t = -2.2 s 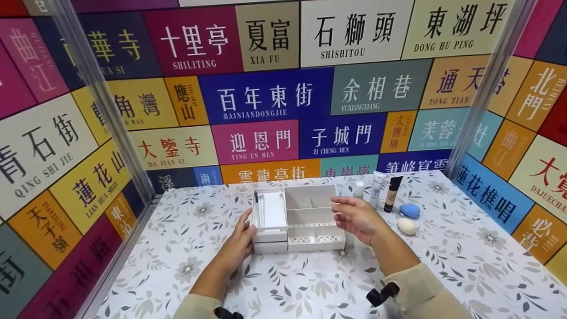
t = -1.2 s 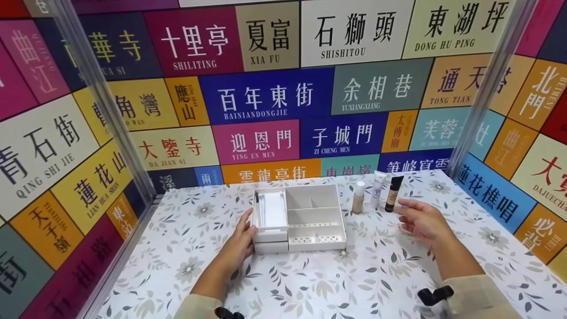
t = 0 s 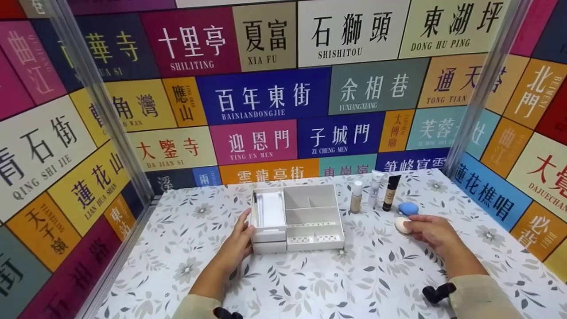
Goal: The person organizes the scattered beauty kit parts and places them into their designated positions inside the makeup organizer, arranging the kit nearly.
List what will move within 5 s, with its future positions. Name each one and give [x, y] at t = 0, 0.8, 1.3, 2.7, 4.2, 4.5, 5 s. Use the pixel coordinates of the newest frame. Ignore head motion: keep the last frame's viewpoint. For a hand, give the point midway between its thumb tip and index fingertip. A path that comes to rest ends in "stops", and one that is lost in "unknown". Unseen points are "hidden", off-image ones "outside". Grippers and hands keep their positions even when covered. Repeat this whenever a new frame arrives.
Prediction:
cream makeup sponge: [402, 225] [393, 220] [379, 217] [303, 223] [304, 237] stops
right hand: [409, 217] [399, 213] [386, 210] [313, 218] [315, 226] [320, 219] [346, 196]

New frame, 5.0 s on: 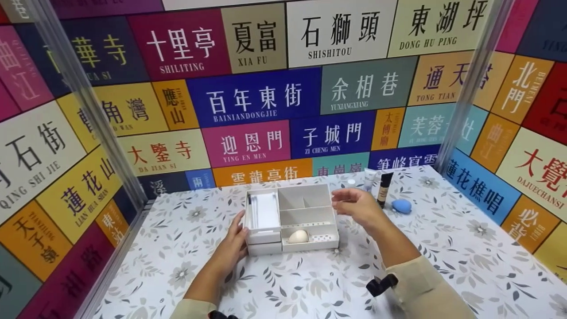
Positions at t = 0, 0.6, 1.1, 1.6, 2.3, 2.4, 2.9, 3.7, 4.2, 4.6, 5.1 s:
blue makeup sponge: [401, 206] [401, 206] [401, 206] [401, 206] [401, 205] [401, 205] [404, 204] [380, 208] [352, 218] [335, 223] [323, 225]
right hand: [339, 195] [383, 178] [400, 185] [409, 192] [410, 199] [409, 199] [413, 198] [389, 200] [361, 211] [346, 216] [333, 218]

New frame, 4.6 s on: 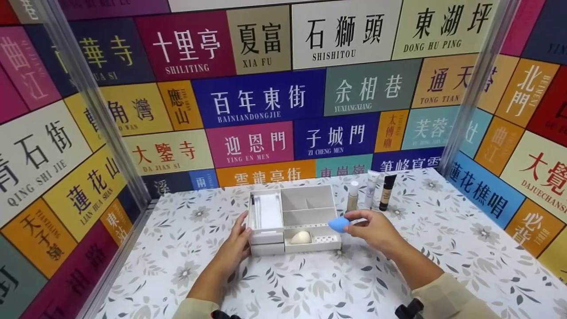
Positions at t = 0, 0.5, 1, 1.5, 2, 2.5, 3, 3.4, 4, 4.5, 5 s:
blue makeup sponge: [338, 224] [326, 226] [324, 234] [325, 234] stops
right hand: [348, 218] [336, 220] [334, 228] [335, 227] [342, 219] [358, 206] [387, 187] [397, 180] [398, 176] [393, 179] [392, 178]

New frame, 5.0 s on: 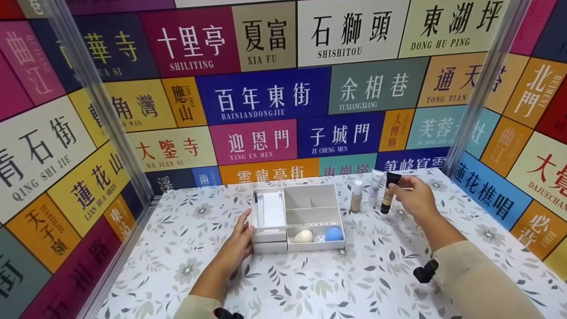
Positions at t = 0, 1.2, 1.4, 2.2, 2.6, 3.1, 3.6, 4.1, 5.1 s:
black and beige tube: [389, 192] [322, 178] [313, 179] [291, 195] stops
right hand: [396, 178] [331, 161] [321, 163] [298, 189] [296, 189] [305, 184] [331, 177] [355, 171] [388, 168]

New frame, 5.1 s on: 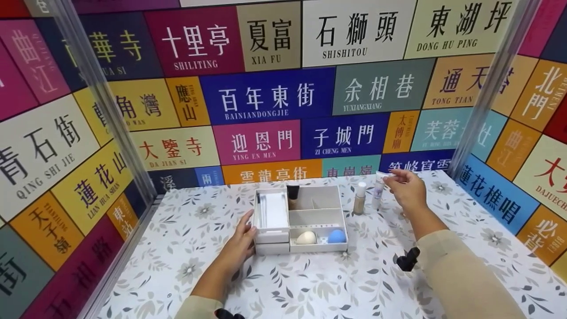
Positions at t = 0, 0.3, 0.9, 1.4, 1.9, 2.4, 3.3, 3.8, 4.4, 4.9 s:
white and lilac tube: [378, 191] [379, 190] [379, 190] [379, 189] [374, 190] [355, 185] [313, 185] [307, 195] stops
right hand: [392, 170] [390, 175] [389, 178] [388, 175] [383, 175] [364, 170] [320, 173] [314, 189] [316, 190] [338, 191]

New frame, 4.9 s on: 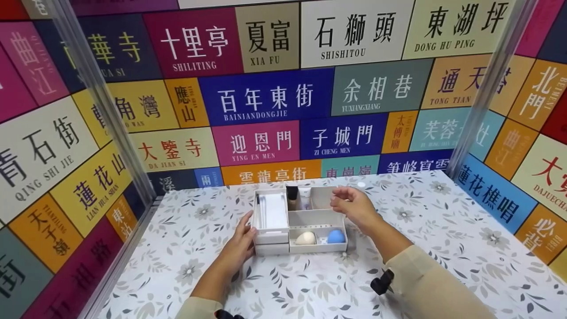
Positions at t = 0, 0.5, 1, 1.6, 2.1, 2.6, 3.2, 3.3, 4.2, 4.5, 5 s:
white-capped foundation bottle: [361, 187] [361, 187] [361, 187] [359, 199] [358, 198] [357, 190] [337, 185] [333, 185] [325, 195] stops
right hand: [337, 192] [358, 194] [366, 195] [369, 192] [365, 189] [363, 180] [344, 173] [340, 172] [330, 184] stops

